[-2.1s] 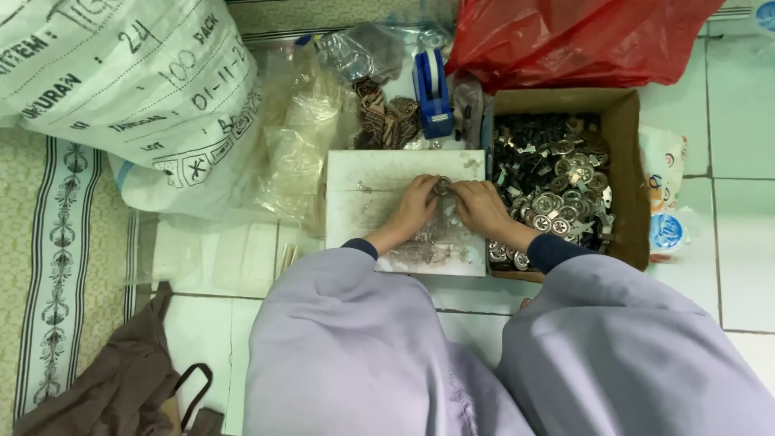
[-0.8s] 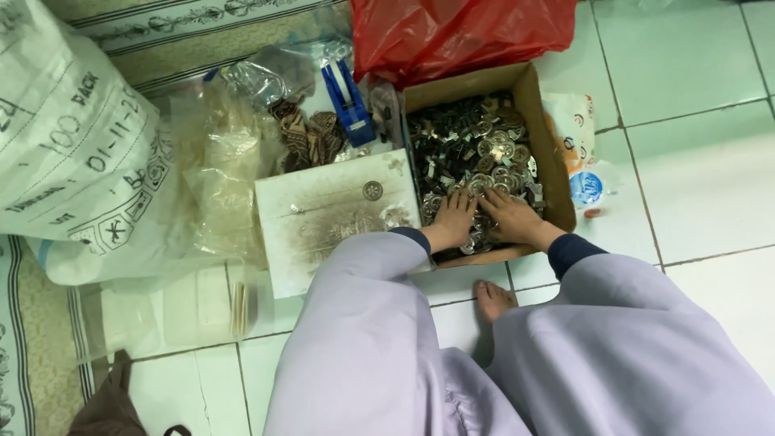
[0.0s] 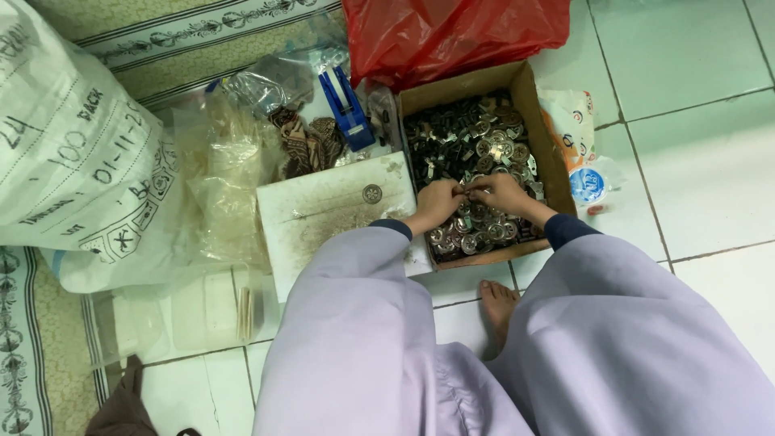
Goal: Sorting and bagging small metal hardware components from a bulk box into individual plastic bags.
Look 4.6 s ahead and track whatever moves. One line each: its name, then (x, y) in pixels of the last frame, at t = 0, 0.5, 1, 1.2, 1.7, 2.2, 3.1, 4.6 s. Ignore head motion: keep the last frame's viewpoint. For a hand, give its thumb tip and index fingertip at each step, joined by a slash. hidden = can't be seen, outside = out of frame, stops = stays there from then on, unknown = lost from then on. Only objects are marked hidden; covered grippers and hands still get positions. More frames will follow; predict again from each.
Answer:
round metal disc: (464, 189) (471, 182) (425, 159) (381, 178) (350, 197) (350, 192) (340, 191) (340, 191)
left hand: (460, 198)/(460, 194) (467, 185)/(465, 179) (418, 162)/(416, 157) (373, 181)/(371, 175) (354, 203)/(347, 186) (368, 216)/(360, 193) (457, 231)/(457, 195) (435, 176)/(433, 172)
right hand: (475, 194)/(468, 190) (477, 180)/(473, 183) (429, 159)/(425, 157) (404, 181)/(398, 167) (391, 217)/(381, 201) (383, 218)/(375, 190) (472, 220)/(461, 183) (443, 176)/(444, 174)

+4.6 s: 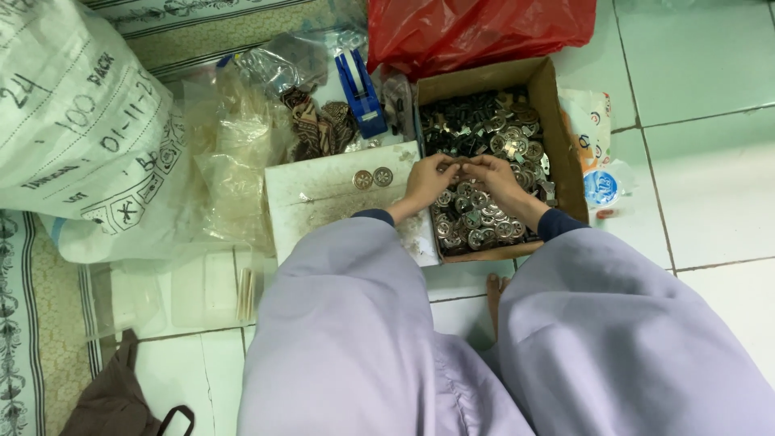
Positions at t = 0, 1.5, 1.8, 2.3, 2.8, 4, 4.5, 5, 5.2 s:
round metal disc: (455, 163) (353, 178) (345, 175) (339, 174) (337, 175) (341, 175) (343, 170) (345, 178) (345, 178)
round metal disc: (466, 165) (356, 180) (386, 177) (387, 180) (390, 179) hidden (388, 188) (389, 192) (389, 194)
left hand: (455, 166)/(453, 162) (350, 177)/(359, 174) (342, 177)/(344, 175) (337, 175)/(333, 168) (333, 174)/(331, 168) (368, 198)/(366, 180) (369, 196)/(365, 172) (399, 188)/(396, 164) (449, 201)/(456, 177)
right hand: (462, 166)/(463, 166) (352, 190)/(355, 168) (386, 160)/(376, 168) (386, 182)/(383, 178) (389, 183)/(384, 177) (387, 194)/(382, 175) (389, 178)/(382, 169) (418, 175)/(408, 160) (472, 178)/(469, 154)

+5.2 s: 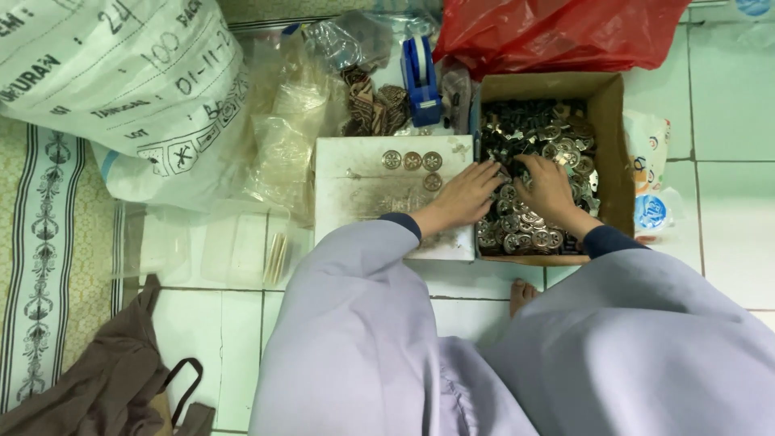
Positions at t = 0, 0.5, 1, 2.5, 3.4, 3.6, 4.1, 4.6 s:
round metal disc: hidden hidden hidden (468, 172) (411, 181) stops
left hand: (489, 200)/(501, 177) (505, 227)/(523, 202) (501, 214)/(500, 215) (462, 171)/(459, 169) (403, 179)/(401, 176) (400, 173)/(394, 157) (410, 183)/(411, 160) (417, 182)/(416, 157)
right hand: (515, 180)/(517, 156) (548, 229)/(540, 195) (535, 225)/(526, 199) (474, 176)/(473, 175) (431, 188)/(426, 175) (431, 192)/(425, 174) (429, 180)/(424, 158) (434, 171)/(428, 149)

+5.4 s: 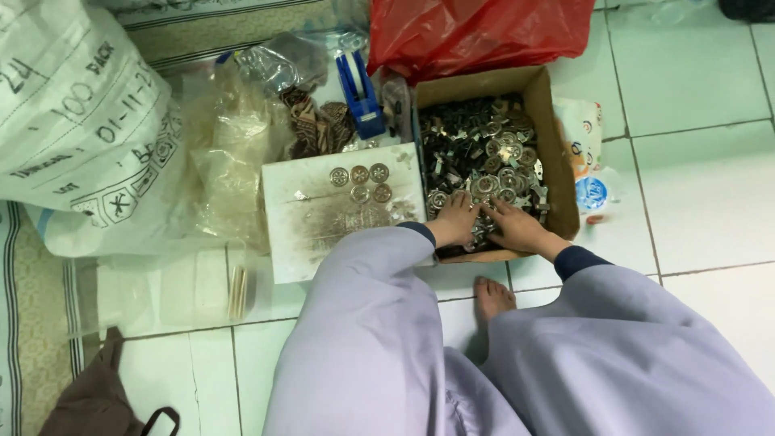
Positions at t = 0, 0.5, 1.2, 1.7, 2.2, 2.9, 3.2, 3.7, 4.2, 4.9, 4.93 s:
round metal disc: hidden hidden hidden (482, 186) (473, 176) (335, 198) (335, 196) hidden hidden (333, 201) (333, 201)
left hand: (470, 236)/(476, 203) (463, 226)/(463, 213) (449, 221)/(452, 217) (472, 193)/(473, 188) (465, 180)/(468, 172) (334, 200)/(340, 196) (346, 211)/(343, 199) (341, 193)/(341, 169) (344, 194)/(350, 172) (407, 195)/(409, 165) (415, 198)/(419, 168)
right hand: (492, 236)/(482, 204) (493, 230)/(483, 212) (485, 215)/(482, 208) (481, 195)/(480, 192) (477, 178)/(473, 176) (382, 201)/(369, 181) (364, 208)/(356, 185) (365, 194)/(354, 175) (375, 187)/(362, 172) (414, 172)/(404, 153) (421, 173)/(412, 153)

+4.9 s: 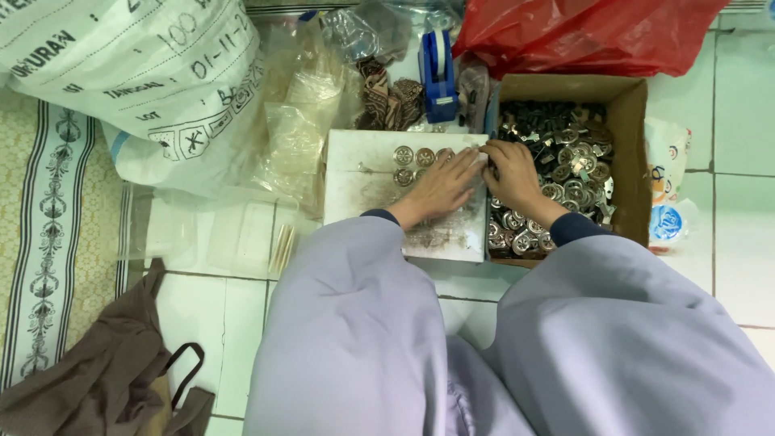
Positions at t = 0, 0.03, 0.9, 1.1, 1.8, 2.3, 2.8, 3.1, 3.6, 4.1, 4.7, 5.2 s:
round metal disc: hidden hidden hidden hidden (528, 214) (529, 196) (535, 189) (491, 184) (418, 193) (428, 193) stops
left hand: (473, 189)/(483, 159) (480, 194)/(492, 164) (497, 241)/(506, 222) (501, 238)/(511, 223) (513, 219)/(519, 213) (521, 196)/(516, 194) (530, 194)/(529, 186) (483, 188)/(485, 179) (405, 201)/(409, 184) (411, 216)/(414, 183) (415, 212)/(417, 179) (418, 203)/(417, 173)
right hand: (485, 167)/(480, 146) (492, 170)/(488, 147) (534, 245)/(530, 219) (536, 244)/(533, 219) (536, 224)/(537, 211) (544, 200)/(541, 199) (541, 189)/(539, 183) (499, 186)/(495, 183) (448, 192)/(446, 189) (439, 201)/(439, 197) (435, 204)/(435, 189) (437, 194)/(433, 169)

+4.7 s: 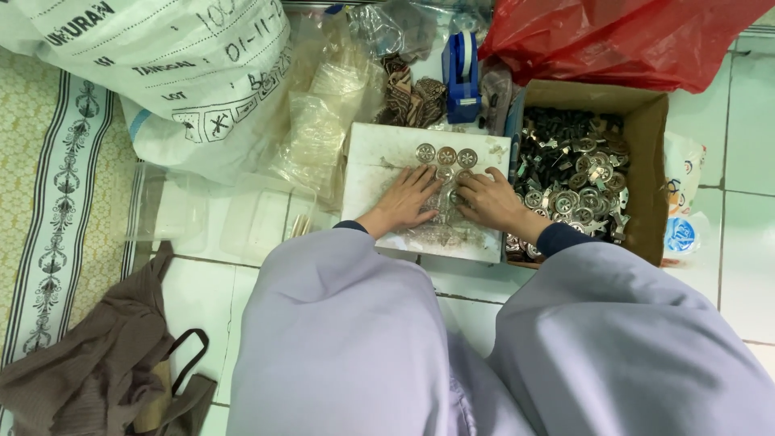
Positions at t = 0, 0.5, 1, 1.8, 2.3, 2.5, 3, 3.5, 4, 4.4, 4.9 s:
round metal disc: hidden hidden hidden hidden (555, 209) (558, 195) (510, 188) (442, 193) stops
left hand: (437, 212)/(441, 179) (442, 203)/(442, 172) (508, 212)/(524, 182) (521, 227)/(532, 219) (538, 216)/(549, 209) (552, 193)/(556, 187) (505, 185)/(500, 180) (439, 191)/(437, 188) (429, 188)/(429, 171) (430, 193)/(438, 164) (437, 198)/(442, 171)
right hand: (458, 204)/(459, 189) (461, 195)/(459, 170) (536, 186)/(539, 169) (564, 234)/(552, 213) (554, 230)/(556, 207) (557, 201)/(555, 198) (519, 194)/(514, 198) (479, 189)/(479, 184) (455, 206)/(447, 187) (454, 202)/(455, 187) (466, 196)/(459, 177)

